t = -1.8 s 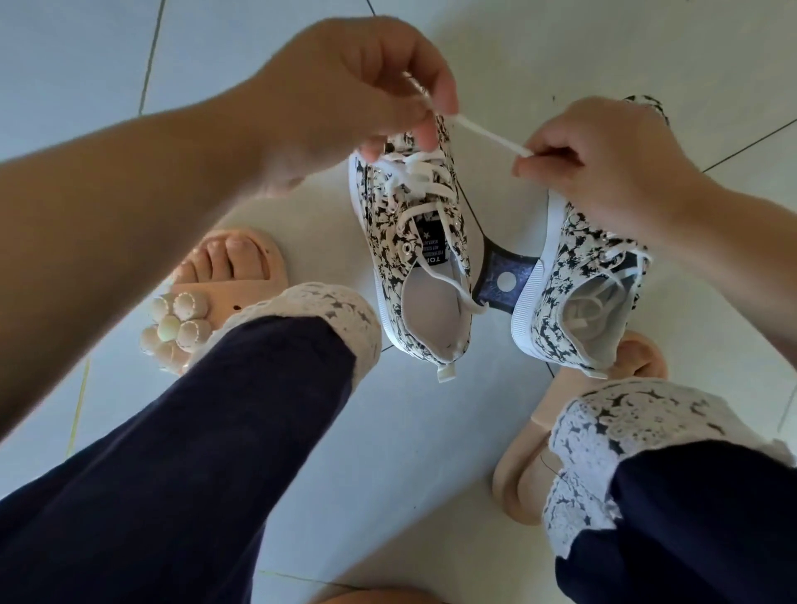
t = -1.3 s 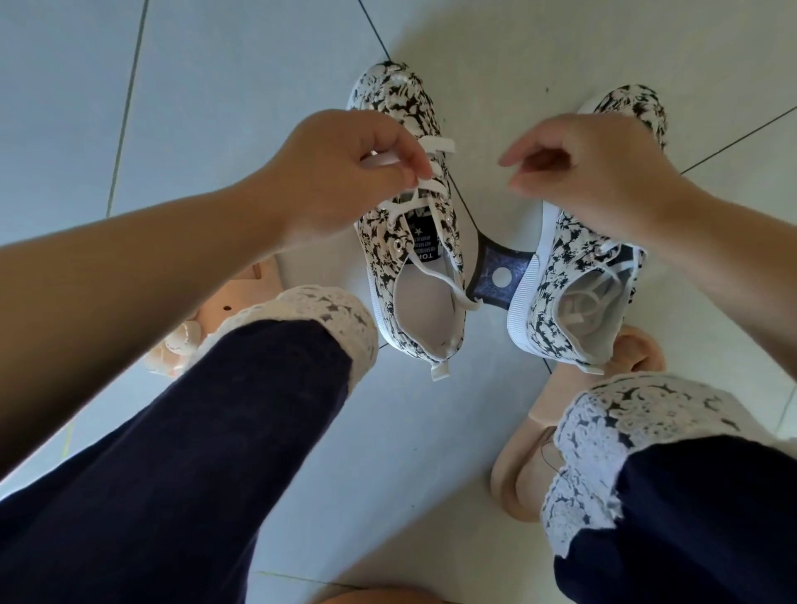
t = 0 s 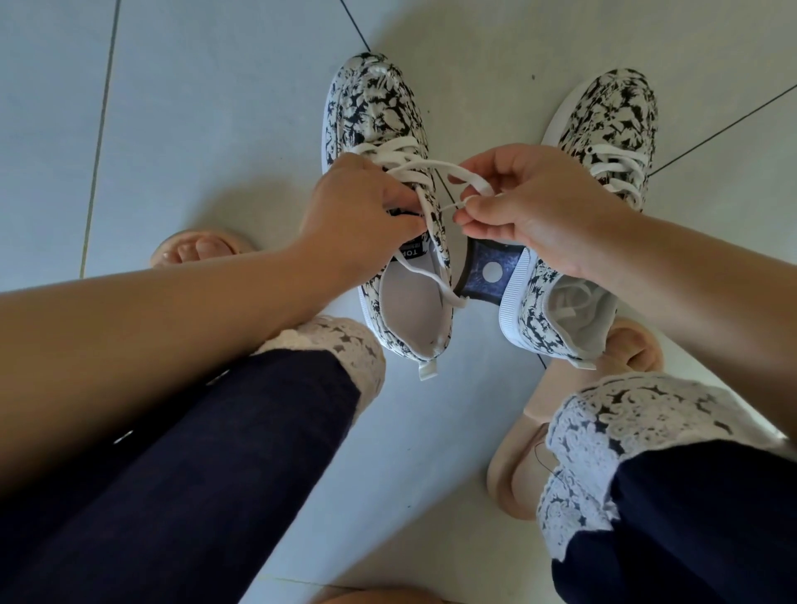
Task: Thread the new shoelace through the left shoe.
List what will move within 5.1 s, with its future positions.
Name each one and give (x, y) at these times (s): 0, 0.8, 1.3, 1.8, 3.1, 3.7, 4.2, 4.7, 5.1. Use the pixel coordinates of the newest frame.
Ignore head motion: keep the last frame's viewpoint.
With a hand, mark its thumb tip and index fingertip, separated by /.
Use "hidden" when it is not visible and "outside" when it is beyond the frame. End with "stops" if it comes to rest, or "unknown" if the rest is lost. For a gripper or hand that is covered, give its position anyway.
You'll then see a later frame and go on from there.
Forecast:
white shoelace: (421, 174) (418, 171) (420, 175) (420, 174) (408, 173) hidden hidden (376, 197) (365, 191)
left hand: (428, 206)/(433, 185) (432, 203)/(435, 184) (434, 203)/(437, 184) (435, 206)/(440, 188) (421, 97)/(419, 94) unknown
right hand: (463, 212)/(450, 182) (457, 204)/(440, 188) (456, 208)/(445, 194) (452, 209)/(447, 191) (411, 138)/(408, 166) unknown

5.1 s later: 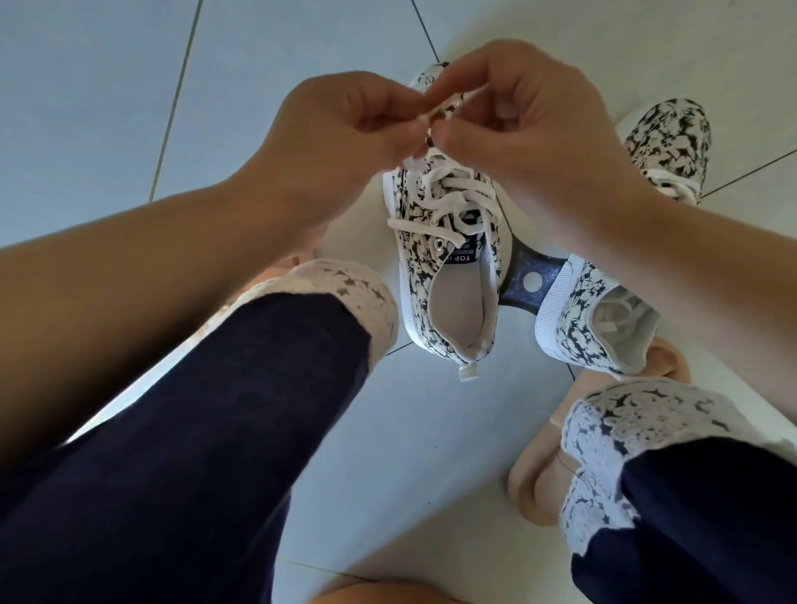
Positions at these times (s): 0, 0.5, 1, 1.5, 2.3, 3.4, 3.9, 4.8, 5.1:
black-and-white floral sneaker: (443, 217) (443, 217) (443, 212) (442, 210) (442, 210) (454, 212) (452, 214) (473, 219) (472, 217)
white shoelace: (446, 193) (442, 196) (451, 183) (444, 178) (445, 178) (458, 221) (455, 219) (490, 215) (491, 213)
left hand: (424, 132)/(439, 113) (351, 125)/(365, 135) (421, 227)/(424, 224) (435, 238)/(432, 239) (431, 233)/(425, 234) (413, 256)/(442, 254) (412, 251)/(429, 252) (487, 247)/(492, 228) (498, 257)/(500, 238)
right hand: (433, 130)/(432, 108) (482, 264)/(457, 278) (467, 248)/(459, 232) (448, 239)/(437, 205) (439, 238)/(431, 201) (473, 336)/(467, 329) (424, 327)/(438, 318) (553, 244)/(544, 237) (578, 216)/(581, 217)

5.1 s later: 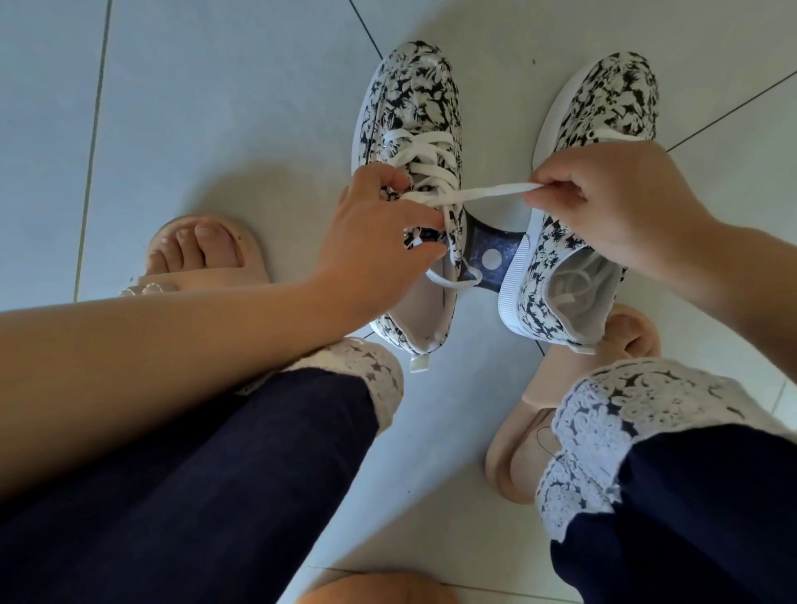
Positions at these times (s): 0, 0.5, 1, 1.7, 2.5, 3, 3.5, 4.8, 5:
black-and-white floral sneaker: (415, 197) (414, 196) (414, 198) (416, 196) (416, 196) (416, 196) (415, 208) (406, 226) (404, 235)
white shoelace: (438, 192) (437, 186) (436, 185) (433, 181) (426, 185) (423, 183) (422, 196) (410, 209) (410, 218)
left hand: (444, 237)/(446, 216) (445, 236)/(448, 215) (454, 235)/(454, 214) (432, 149)/(441, 152) (376, 154)/(390, 173) (409, 166)/(393, 155) (418, 173)/(397, 168) (383, 199)/(364, 208) (394, 203)/(377, 213)
right hand: (525, 186)/(530, 187) (485, 234)/(474, 212) (460, 243)/(464, 213) (450, 178)/(442, 208) (479, 186)/(473, 213) (426, 167)/(438, 161) (432, 192)/(439, 192) (442, 159)/(438, 163) (450, 173)/(439, 167)

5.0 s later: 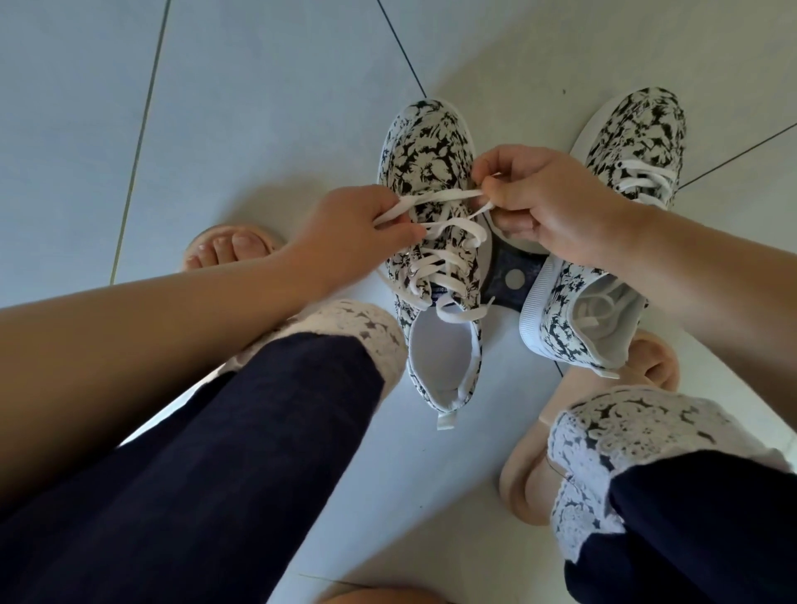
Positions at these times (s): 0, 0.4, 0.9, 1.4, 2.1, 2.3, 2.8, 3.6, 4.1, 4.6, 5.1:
left hand: (426, 221)/(408, 230) (419, 217)/(421, 222) (421, 229)/(418, 233) (412, 216)/(416, 228) (410, 242)/(399, 236) (422, 224)/(404, 226) (354, 228)/(369, 248) (436, 194)/(405, 208) (396, 210)/(387, 238) (445, 247)/(441, 239) (428, 247)/(427, 252)
right hand: (482, 195)/(473, 190) (474, 199)/(469, 185) (471, 203)/(459, 197) (485, 196)/(494, 212) (465, 235)/(474, 228) (460, 226)/(473, 230) (524, 213)/(540, 237) (443, 219)/(461, 209) (481, 205)/(489, 210) (458, 257)/(461, 254) (485, 264)/(487, 262)

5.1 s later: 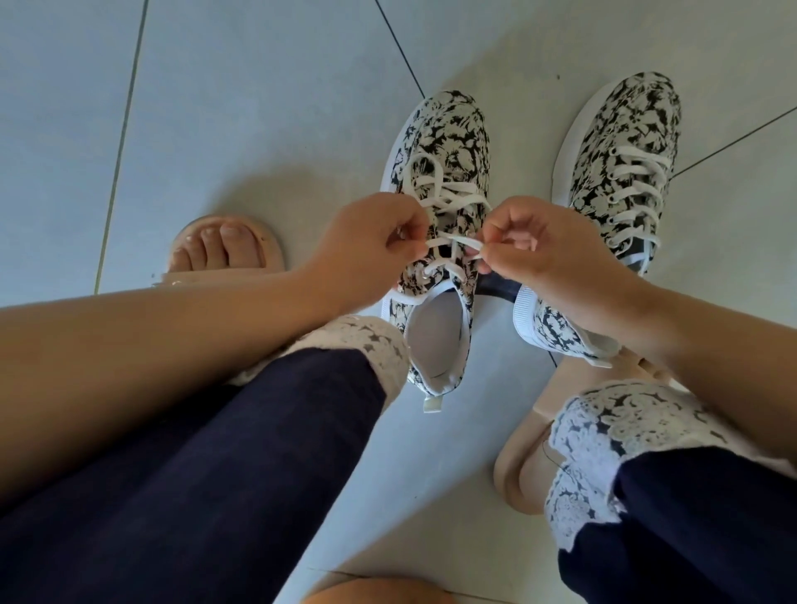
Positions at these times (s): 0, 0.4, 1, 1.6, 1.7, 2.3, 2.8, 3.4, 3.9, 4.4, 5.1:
black-and-white floral sneaker: (437, 243) (440, 259) (434, 257) (429, 265) (426, 265) (427, 263) (431, 168) (443, 171) stops
white shoelace: (445, 230) (445, 243) (444, 244) (437, 253) (434, 256) (434, 248) (443, 154) (450, 159) (447, 165) (451, 166) (440, 154)
left hand: (420, 237)/(419, 242) (431, 241)/(439, 241) (434, 259)/(435, 258) (393, 240)/(399, 247) (387, 253)/(381, 275) (356, 223)/(357, 227) (364, 138)/(379, 119) (434, 199)/(425, 176) (403, 173)/(404, 167) (434, 177)/(426, 168) (402, 200)/(414, 153)
right hand: (478, 253)/(480, 251) (459, 259)/(459, 262) (477, 260)/(481, 268) (520, 295)/(513, 320) (505, 293)/(510, 319) (517, 260)/(488, 251) (513, 149)/(498, 147) (444, 203)/(458, 192) (487, 206)/(494, 205) (476, 203)/(493, 180) (479, 218)/(466, 207)

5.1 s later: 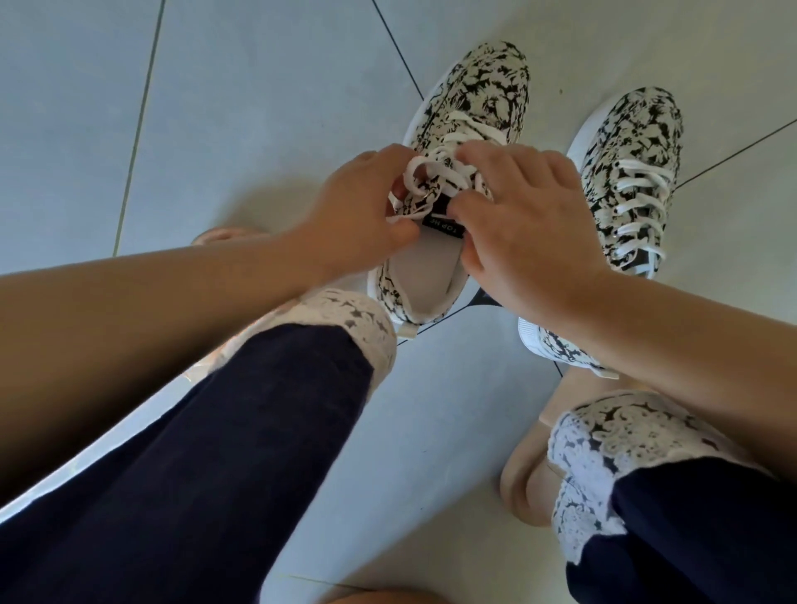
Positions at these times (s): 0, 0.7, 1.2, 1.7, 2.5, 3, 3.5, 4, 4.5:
black-and-white floral sneaker: (448, 184) (459, 190) (468, 197) (468, 202) (473, 209) (475, 205) (438, 219) (425, 231) (429, 236)
white shoelace: (446, 168) (477, 174) (485, 179) (481, 192) (486, 197) (490, 190) (448, 211) (435, 221) (438, 229)
left hand: (409, 213)/(420, 166) (435, 229)/(432, 175) (492, 253)/(490, 252) (457, 267)/(421, 266) (461, 262)/(448, 266) (472, 234)/(466, 247) (445, 235)/(387, 232) (433, 264)/(420, 247) (422, 278)/(436, 249)
right hand: (484, 230)/(471, 220) (489, 298)/(481, 300) (456, 262)/(489, 266) (463, 261)/(484, 277) (518, 213)/(517, 238) (479, 243)/(510, 259) (492, 243)/(509, 256) (470, 257)/(477, 275) (461, 274)/(483, 300)

